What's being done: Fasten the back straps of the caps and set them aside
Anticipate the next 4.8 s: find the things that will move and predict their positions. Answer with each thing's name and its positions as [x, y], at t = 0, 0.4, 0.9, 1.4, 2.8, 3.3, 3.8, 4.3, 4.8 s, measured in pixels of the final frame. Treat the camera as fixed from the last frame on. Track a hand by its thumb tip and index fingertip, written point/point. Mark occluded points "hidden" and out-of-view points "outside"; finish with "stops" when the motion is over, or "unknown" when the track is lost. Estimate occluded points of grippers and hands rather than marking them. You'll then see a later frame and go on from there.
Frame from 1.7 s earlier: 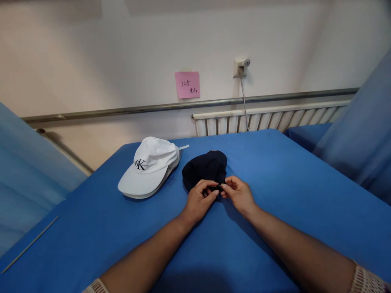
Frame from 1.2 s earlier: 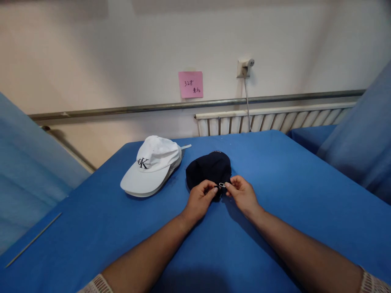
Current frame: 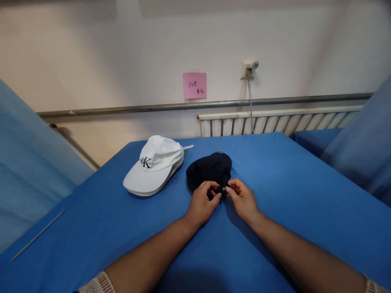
left hand: [219, 195]/[220, 188] [220, 194]/[222, 190] [222, 196]/[223, 192] [223, 196]/[224, 193] [224, 202]/[226, 196] [219, 194]/[216, 195] [220, 195]/[222, 190] [219, 193]/[220, 190] [217, 192]/[220, 189]

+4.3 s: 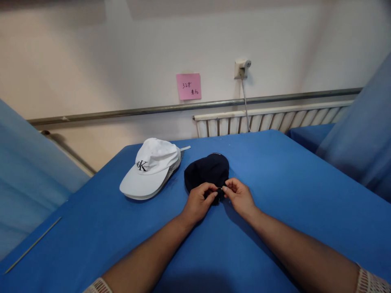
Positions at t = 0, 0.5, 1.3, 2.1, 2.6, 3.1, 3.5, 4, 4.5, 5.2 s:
left hand: [216, 193]/[218, 191] [215, 192]/[217, 189] [216, 192]/[216, 193] [217, 195]/[221, 188] [215, 194]/[220, 188] [208, 189]/[213, 193] [217, 204]/[216, 197] [216, 201]/[218, 193] [216, 197]/[214, 191] [215, 206]/[215, 199]
right hand: [222, 187]/[224, 188] [222, 187]/[225, 188] [222, 188]/[224, 189] [222, 185]/[226, 187] [222, 185]/[226, 188] [222, 193]/[214, 186] [220, 193]/[219, 198] [219, 190]/[225, 201] stops

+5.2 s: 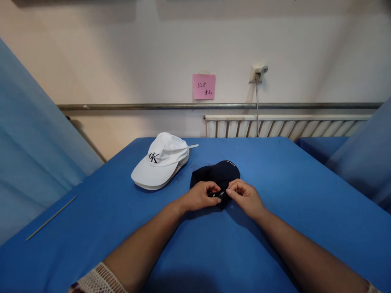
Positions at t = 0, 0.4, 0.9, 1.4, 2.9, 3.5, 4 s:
dark navy baseball cap: [216, 177] [217, 176] [217, 175] [217, 175] [215, 177] [217, 171] [218, 169]
left hand: [221, 202]/[221, 196] [221, 196]/[221, 191] [218, 189]/[219, 188] [218, 185]/[218, 185] [218, 199]/[222, 191] [218, 194]/[225, 195] [201, 184]/[209, 178]
right hand: [228, 191]/[231, 196] [228, 193]/[227, 185] [232, 190]/[229, 189] [228, 193]/[226, 188] [225, 202]/[226, 199] [235, 190]/[234, 189] [239, 185]/[240, 185]

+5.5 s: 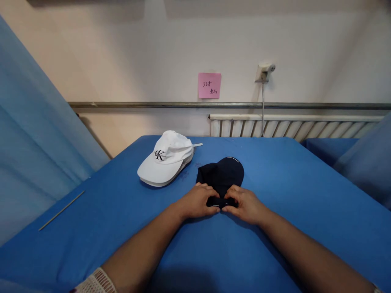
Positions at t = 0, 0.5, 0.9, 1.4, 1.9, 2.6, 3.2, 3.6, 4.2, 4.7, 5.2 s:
dark navy baseball cap: [221, 178] [221, 179] [221, 179] [221, 178] [221, 177] [220, 177] [220, 188] [220, 188] [222, 187] [227, 187] [227, 186]
left hand: [219, 210]/[222, 201] [221, 199]/[222, 198] [223, 197]/[221, 194] [222, 195]/[218, 192] [223, 197]/[220, 191] [220, 188]/[219, 191] [211, 190]/[213, 188] [212, 194]/[212, 186] [214, 182]/[215, 178] [218, 192]/[214, 187] [208, 184]/[206, 188]
right hand: [225, 209]/[225, 202] [227, 196]/[231, 201] [230, 190]/[230, 196] [225, 204]/[220, 193] [225, 201]/[223, 193] [225, 201]/[223, 193] [231, 192]/[231, 197] [228, 195]/[227, 199] [228, 191]/[229, 187] [240, 178]/[241, 187] [244, 176]/[244, 183]

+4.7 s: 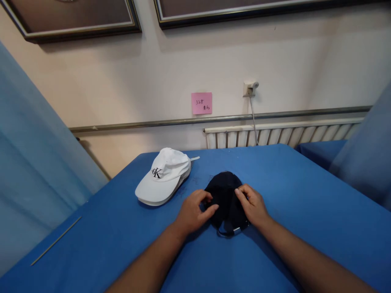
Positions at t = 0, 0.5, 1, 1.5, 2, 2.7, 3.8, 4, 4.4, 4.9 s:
dark navy baseball cap: [225, 201] [225, 200] [226, 204] [227, 205] [214, 207] [216, 213] [214, 208] [220, 208] [225, 214] [232, 223]
left hand: [217, 207]/[213, 202] [206, 200]/[204, 204] [214, 206]/[214, 208] [222, 200]/[223, 194] [205, 192]/[206, 188] [205, 197]/[209, 193] [205, 191]/[199, 195] [204, 178]/[200, 181] [211, 176]/[209, 177] [220, 180]/[222, 177]
right hand: [238, 191]/[240, 199] [241, 188]/[242, 195] [237, 193]/[240, 202] [235, 195]/[236, 203] [227, 207]/[226, 195] [234, 201]/[239, 207] [241, 188]/[243, 186] [244, 192]/[245, 188] [241, 199]/[242, 195] [253, 217]/[255, 223]

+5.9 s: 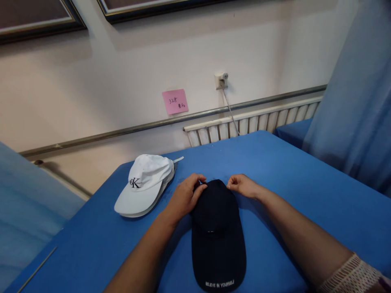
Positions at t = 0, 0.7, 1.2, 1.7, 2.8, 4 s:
dark navy baseball cap: [218, 229] [216, 227] [216, 227] [214, 229] [225, 202] [225, 189]
left hand: [205, 186]/[206, 182] [202, 185]/[204, 181] [203, 185]/[204, 180] [194, 178]/[198, 175] [204, 205]/[205, 203] [212, 214]/[211, 213]
right hand: [227, 188]/[230, 190] [222, 187]/[226, 189] [228, 182]/[231, 186] [219, 191]/[218, 193] [235, 170]/[235, 172] [237, 213]/[245, 218]

